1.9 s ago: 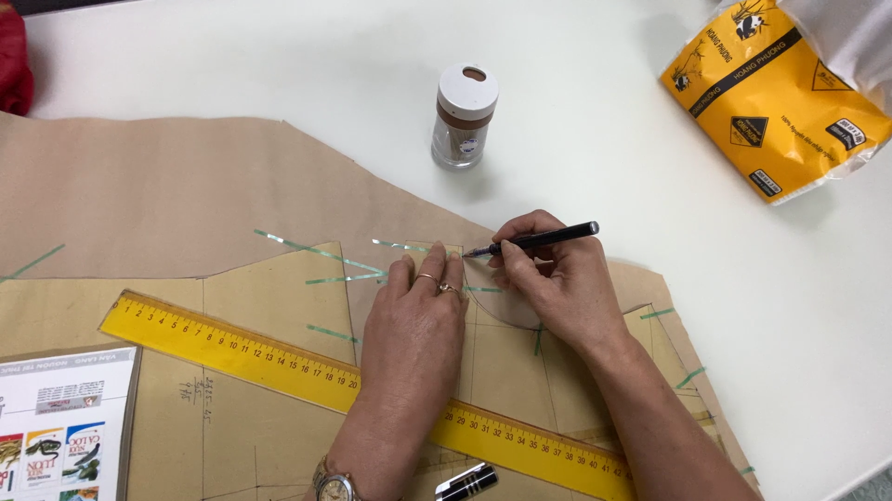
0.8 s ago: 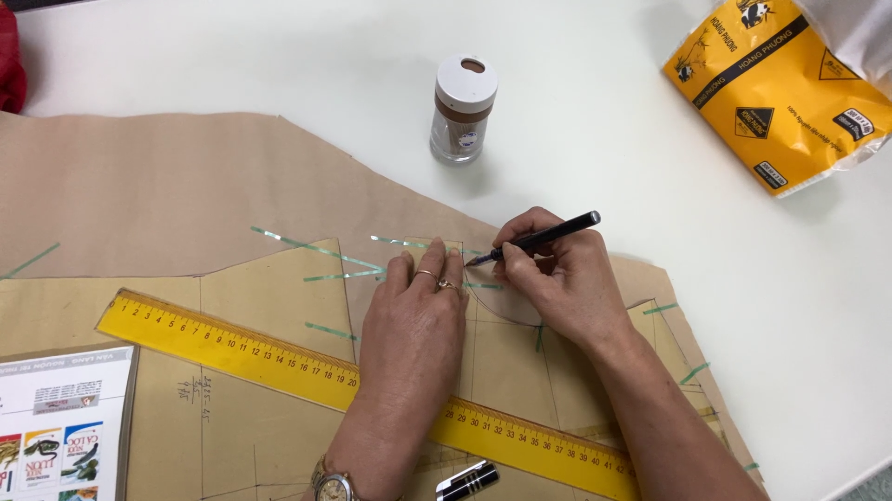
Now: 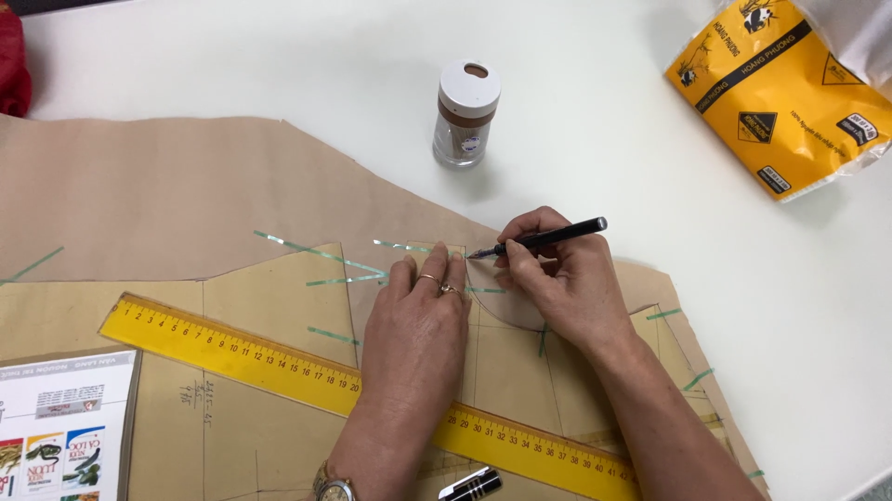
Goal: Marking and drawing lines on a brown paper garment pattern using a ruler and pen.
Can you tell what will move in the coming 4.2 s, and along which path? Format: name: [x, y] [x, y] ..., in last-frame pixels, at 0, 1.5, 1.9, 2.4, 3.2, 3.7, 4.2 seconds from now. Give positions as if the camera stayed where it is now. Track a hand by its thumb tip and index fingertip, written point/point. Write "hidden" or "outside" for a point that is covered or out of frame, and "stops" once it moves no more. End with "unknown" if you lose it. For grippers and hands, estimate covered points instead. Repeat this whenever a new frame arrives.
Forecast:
black pen: [539, 239] [553, 237] [583, 262] [562, 274] [553, 275] [564, 275] [565, 278]
left hand: [458, 300]/[456, 266] [457, 299]/[456, 264] [442, 308]/[447, 273] [450, 361]/[465, 299] [475, 371]/[483, 312] [485, 384]/[488, 312] [496, 386]/[495, 316]
right hand: [509, 248]/[497, 248] [521, 250]/[509, 250] [544, 275]/[533, 267] [532, 279]/[521, 281] [523, 280]/[513, 279] [531, 286]/[521, 291] [531, 288]/[526, 294]

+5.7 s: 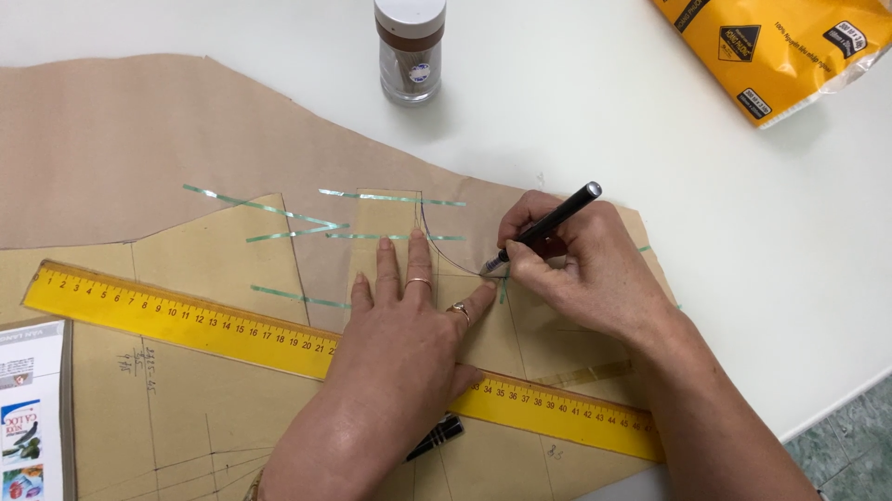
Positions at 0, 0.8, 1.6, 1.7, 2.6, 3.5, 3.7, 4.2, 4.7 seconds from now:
black pen: [544, 227] [548, 229] [559, 227] [581, 221] [586, 240] [651, 214] [689, 200] [595, 237] [575, 245]
left hand: [478, 368]/[490, 279] [483, 370]/[496, 274] [489, 372]/[494, 282] [491, 373]/[494, 282] [501, 390]/[504, 279] [502, 374]/[503, 275] [535, 349]/[503, 280] [540, 345]/[511, 287] [529, 344]/[516, 283]
right hand: [514, 248]/[501, 251] [521, 252]/[506, 253] [538, 252]/[522, 256] [549, 244]/[534, 245] [549, 253]/[537, 256] [599, 227]/[589, 229] [637, 208]/[630, 202] [567, 244]/[553, 251] [545, 252]/[535, 258]

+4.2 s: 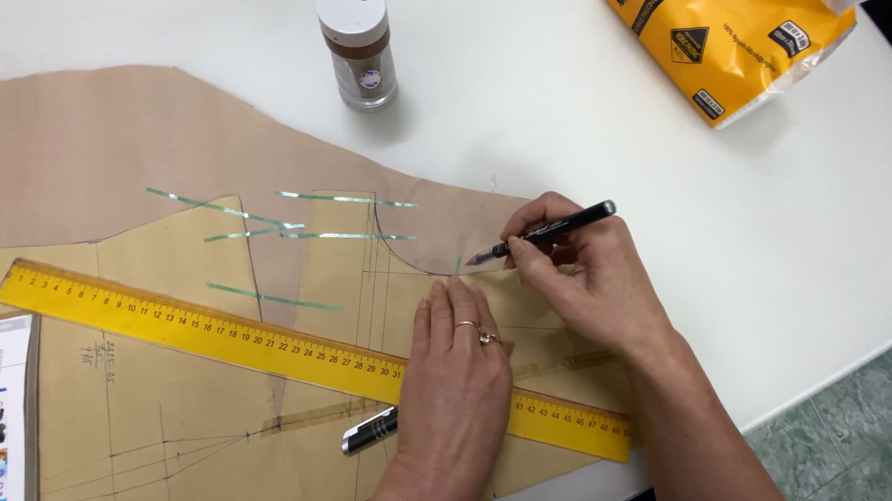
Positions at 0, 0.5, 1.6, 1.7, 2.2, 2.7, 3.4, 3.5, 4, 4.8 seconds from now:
black pen: [544, 234] [524, 241] [588, 224] [590, 223] [603, 221] [599, 221] [642, 214] [649, 213] [657, 201] [241, 348]
left hand: [503, 340]/[474, 284] [489, 339]/[477, 280] [514, 332]/[513, 275] [513, 332]/[512, 275] [522, 336]/[527, 273] [528, 328]/[545, 270] [534, 321]/[573, 274] [537, 321]/[572, 275] [524, 329]/[527, 262] [357, 488]/[336, 420]
right hand: [516, 241]/[505, 248] [495, 249]/[488, 254] [564, 236]/[554, 241] [565, 235]/[555, 241] [582, 232]/[567, 234] [575, 233]/[562, 233] [619, 227]/[604, 229] [626, 229]/[612, 230] [624, 200]/[612, 209] [208, 378]/[226, 371]

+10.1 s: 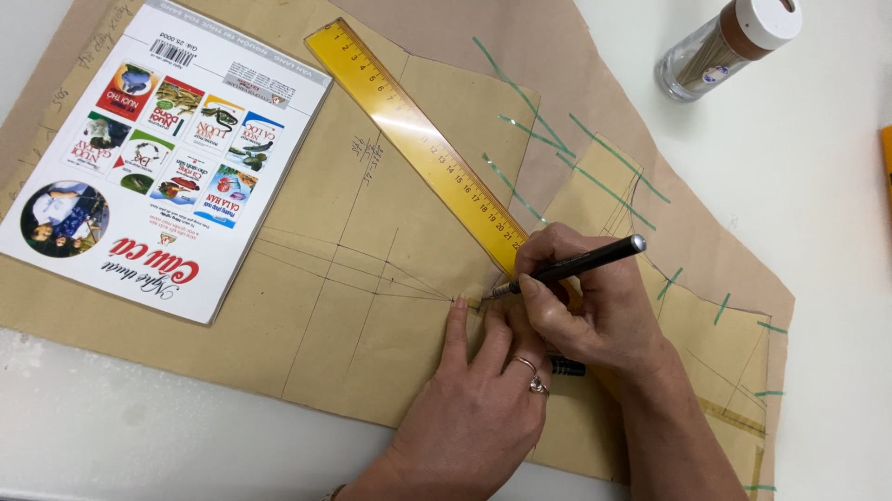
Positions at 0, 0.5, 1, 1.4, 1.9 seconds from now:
black pen: [564, 270] [596, 251] [568, 262] [566, 262] [584, 245]
left hand: [531, 383]/[543, 336] [468, 324]/[483, 283] [474, 353]/[483, 300] [480, 357]/[486, 310] [483, 358]/[494, 311]
right hand: [529, 280]/[523, 280] [553, 253]/[549, 258] [532, 272]/[525, 271] [531, 271]/[526, 271] [549, 251]/[539, 252]

